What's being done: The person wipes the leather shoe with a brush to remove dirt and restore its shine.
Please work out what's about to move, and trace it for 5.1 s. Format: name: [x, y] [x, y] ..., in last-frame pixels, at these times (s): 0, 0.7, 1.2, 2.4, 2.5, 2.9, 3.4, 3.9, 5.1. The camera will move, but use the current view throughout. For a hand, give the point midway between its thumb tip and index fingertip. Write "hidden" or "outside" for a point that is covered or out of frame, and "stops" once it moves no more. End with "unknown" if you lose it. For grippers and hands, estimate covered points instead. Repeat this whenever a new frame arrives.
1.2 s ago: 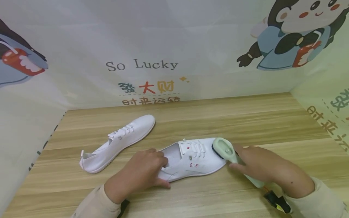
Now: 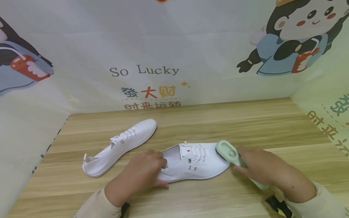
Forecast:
light green shoe brush: [235, 159] [233, 160] [236, 158] [235, 155] [234, 155] [233, 150] [234, 145] [233, 143] [227, 150]
left hand: [161, 175] [164, 162] [160, 162] [160, 170] [160, 168] [163, 163] [164, 163] [164, 155] [158, 152]
right hand: [225, 159] [222, 158] [227, 158] [223, 152] [222, 151] [224, 149] [225, 143] [225, 145] [219, 152]

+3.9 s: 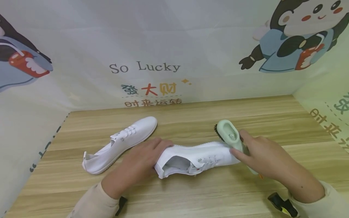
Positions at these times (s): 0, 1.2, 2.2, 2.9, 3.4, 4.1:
white leather shoe: [197, 158] [192, 161] [191, 162] [191, 162] [192, 167] [194, 160]
light green shoe brush: [234, 141] [228, 149] [188, 159] [184, 164] [198, 158] [182, 165]
left hand: [165, 154] [159, 150] [165, 160] [165, 161] stops
right hand: [226, 143] [220, 150] [184, 156] [179, 164] [192, 158] [181, 167]

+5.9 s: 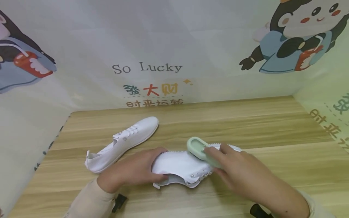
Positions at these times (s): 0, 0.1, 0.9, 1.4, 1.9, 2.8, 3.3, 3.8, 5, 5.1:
light green shoe brush: [207, 154] [210, 153] [218, 149] [191, 159] [180, 161] [195, 158] [210, 155] [226, 155] [221, 153] [213, 157]
right hand: [203, 159] [206, 158] [213, 153] [192, 160] [186, 166] [198, 161] [213, 160] [228, 162] [222, 159] [216, 161]

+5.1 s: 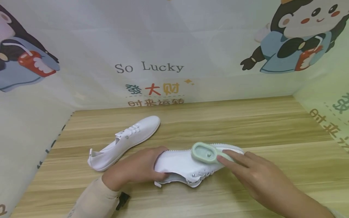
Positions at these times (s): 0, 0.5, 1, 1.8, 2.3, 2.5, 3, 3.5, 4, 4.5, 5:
white leather shoe: [194, 165] [195, 160] [196, 157] [194, 166] [194, 164] [193, 163] [194, 161] [194, 161] [194, 161] stops
light green shoe brush: [215, 156] [188, 162] [181, 164] [205, 155] [219, 152] [225, 150] [236, 146] [240, 145] [229, 147] [210, 153] [186, 160]
right hand: [217, 160] [195, 167] [188, 168] [209, 162] [220, 157] [226, 155] [239, 149] [242, 148] [231, 150] [210, 156] [189, 164]

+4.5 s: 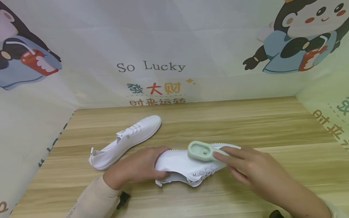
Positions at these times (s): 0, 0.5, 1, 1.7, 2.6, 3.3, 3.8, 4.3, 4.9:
light green shoe brush: [212, 153] [187, 160] [181, 163] [196, 158] [226, 156] [239, 151] [224, 149] [190, 161] [181, 162]
right hand: [211, 156] [190, 164] [185, 167] [197, 164] [227, 160] [240, 157] [223, 155] [191, 165] [185, 168]

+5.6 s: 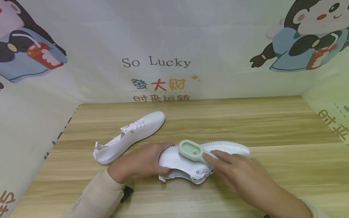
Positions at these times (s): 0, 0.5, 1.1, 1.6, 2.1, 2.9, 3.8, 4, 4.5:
light green shoe brush: [201, 154] [209, 150] [218, 149] [226, 149] [233, 147] [236, 145] [204, 154] [197, 153] [187, 154]
right hand: [202, 160] [210, 157] [219, 156] [227, 154] [235, 151] [237, 149] [206, 159] [200, 158] [189, 160]

